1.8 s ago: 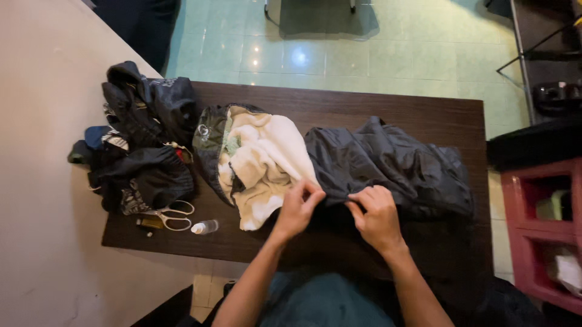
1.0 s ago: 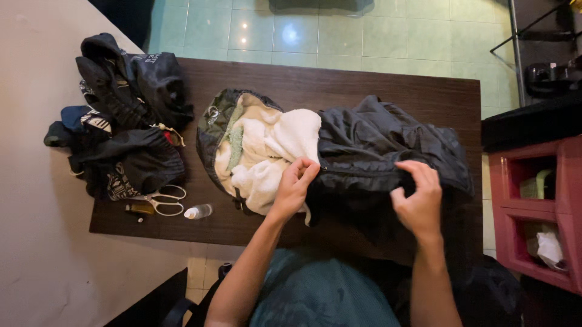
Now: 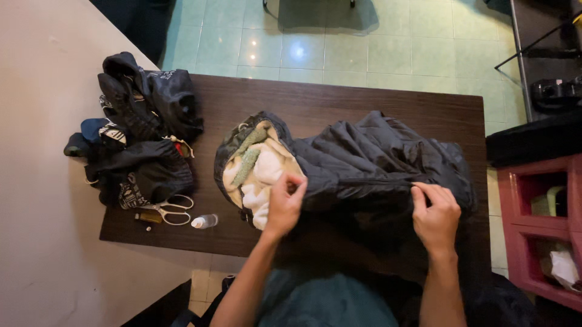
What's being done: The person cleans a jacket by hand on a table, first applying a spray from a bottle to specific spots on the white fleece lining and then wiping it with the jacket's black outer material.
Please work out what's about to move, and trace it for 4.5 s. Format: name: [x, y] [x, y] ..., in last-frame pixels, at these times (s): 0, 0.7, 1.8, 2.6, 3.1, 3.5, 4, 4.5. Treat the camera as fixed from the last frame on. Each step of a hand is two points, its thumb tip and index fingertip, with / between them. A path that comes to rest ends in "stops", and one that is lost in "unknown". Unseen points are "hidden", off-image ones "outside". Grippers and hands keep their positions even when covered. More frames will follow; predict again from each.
left hand: [308, 185]/[305, 184] [319, 197]/[314, 196] [326, 196]/[319, 196] [336, 201]/[323, 197] [331, 201]/[336, 208] [336, 219]/[332, 208] [335, 232]/[327, 221] [329, 224]/[322, 216]
right hand: [414, 190]/[413, 184] [343, 207]/[340, 198] [339, 219]/[345, 186] [358, 202]/[351, 197] [344, 226]/[337, 217] [333, 237]/[333, 213] [324, 206]/[325, 203] [331, 190]/[334, 194]

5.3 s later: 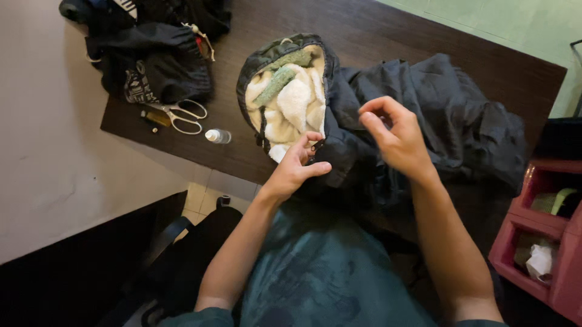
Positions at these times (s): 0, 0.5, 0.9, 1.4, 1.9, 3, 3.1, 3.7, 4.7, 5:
black jacket with white fleece lining: [387, 136] [368, 129] [351, 133] [340, 130] [350, 128] [347, 127] [347, 127] [366, 128] stops
amber lighter: [156, 118] [156, 118] [156, 118] [148, 116] hidden [247, 168] [272, 174] [316, 165] [311, 157] [329, 149]
left hand: [326, 166]/[319, 140] [298, 160]/[291, 145] [264, 149]/[267, 150] [157, 121]/[159, 125] [163, 115]/[156, 112] [244, 185]/[232, 189] [265, 194]/[255, 194] [273, 152]/[267, 144] [294, 156]/[295, 147] [301, 148]/[303, 146]
right hand: [363, 116]/[359, 114] [325, 149]/[326, 137] [290, 163]/[291, 154] [291, 162]/[294, 150] [291, 165]/[294, 152] [264, 189]/[262, 170] [265, 186]/[262, 173] [306, 170]/[302, 166] [296, 154]/[294, 153] [315, 145]/[312, 154]

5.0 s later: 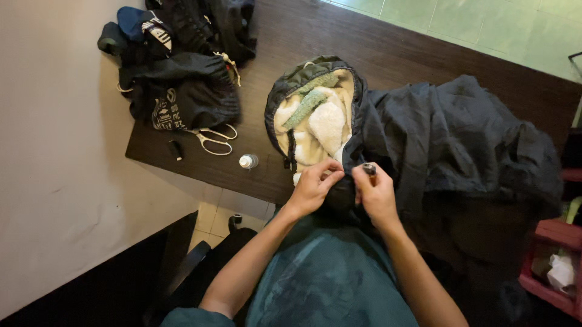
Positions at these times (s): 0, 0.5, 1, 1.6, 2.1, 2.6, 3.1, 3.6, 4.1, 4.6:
amber lighter: [369, 171] [369, 182] [365, 186] [358, 185] [382, 176] [376, 173] [394, 174] [356, 167] [344, 184] [242, 190]
left hand: [343, 172]/[344, 169] [344, 170]/[343, 171] [345, 172]/[346, 173] [344, 172]/[345, 174] [338, 168]/[338, 172] [330, 165]/[329, 167] [263, 161]/[266, 180] [256, 207]/[238, 196] [316, 182]/[303, 165] [248, 192]/[240, 186]
right hand: [357, 168]/[353, 177] [373, 186]/[366, 174] [360, 190]/[362, 178] [355, 188]/[359, 179] [356, 178]/[388, 160] [354, 174]/[380, 157] [387, 171]/[392, 164] [356, 171]/[353, 167] [340, 188]/[340, 179] [291, 196]/[291, 184]

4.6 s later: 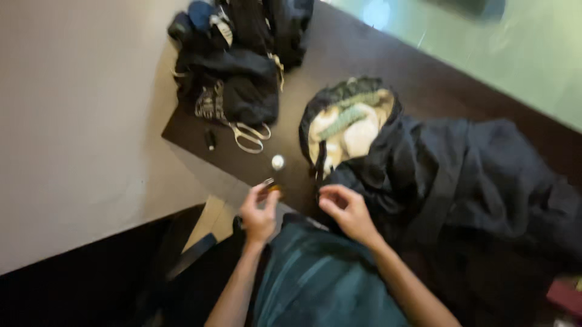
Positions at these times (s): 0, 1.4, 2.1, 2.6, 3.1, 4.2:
black jacket with white fleece lining: [432, 182] [436, 184] [443, 187] [436, 185] [435, 183] [421, 180]
amber lighter: [272, 188] [232, 148] stops
small clear spray bottle: [277, 163] [277, 163] [277, 163] [277, 163] [277, 163] [248, 146]
left hand: [277, 191]/[270, 183] [332, 178]/[312, 163] [367, 178]/[355, 161] [361, 172]/[350, 159] [327, 173]/[322, 163] [261, 149]/[245, 143]
right hand: [318, 203]/[320, 191] [364, 199]/[371, 185] [378, 195]/[393, 180] [389, 193]/[410, 179] [390, 197]/[413, 184] [390, 197]/[414, 185]

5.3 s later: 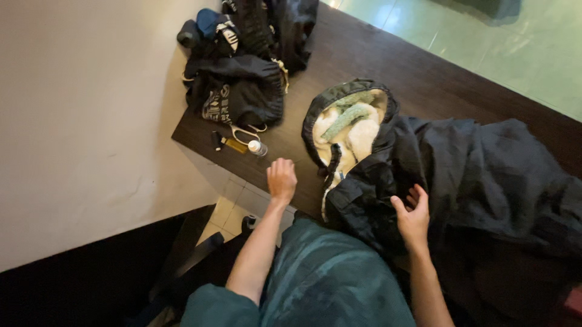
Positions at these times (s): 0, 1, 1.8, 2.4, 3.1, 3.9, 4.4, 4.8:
black jacket with white fleece lining: [427, 180] [454, 178] [450, 183] [448, 182] [450, 195] [451, 206] stops
left hand: [292, 166]/[291, 166] [373, 191]/[343, 169] [358, 195]/[353, 170] [412, 204]/[403, 170] [373, 212]/[381, 208] [437, 229]/[427, 194] [445, 231]/[427, 194] [416, 211]/[409, 186]
right hand: [393, 197]/[416, 186] [439, 213]/[477, 201] [435, 215]/[446, 210] [434, 214]/[444, 214] [515, 235]/[574, 225] [442, 243]/[455, 238] [421, 243]/[431, 232] [505, 242]/[546, 237]

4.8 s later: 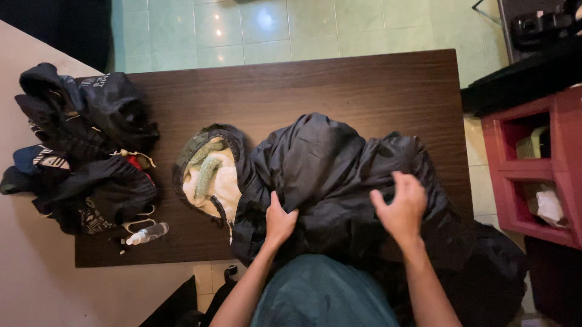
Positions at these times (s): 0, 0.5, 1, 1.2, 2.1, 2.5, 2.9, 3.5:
black jacket with white fleece lining: [323, 191] [331, 194] [338, 204] [334, 202] [336, 178] [329, 167] [342, 163] [343, 163]
left hand: [296, 212]/[284, 192] [339, 235]/[337, 196] [323, 206]/[321, 181] [301, 199]/[304, 186] [371, 219]/[360, 213] [280, 216]/[246, 193] [264, 210]/[257, 207] [226, 159]/[225, 137]
right hand: [373, 196]/[395, 176] [370, 198]/[379, 183] [322, 222]/[332, 210] [351, 214]/[348, 198] [495, 153]/[522, 137] [378, 195]/[389, 182] [452, 160]/[475, 146] [359, 204]/[358, 191]

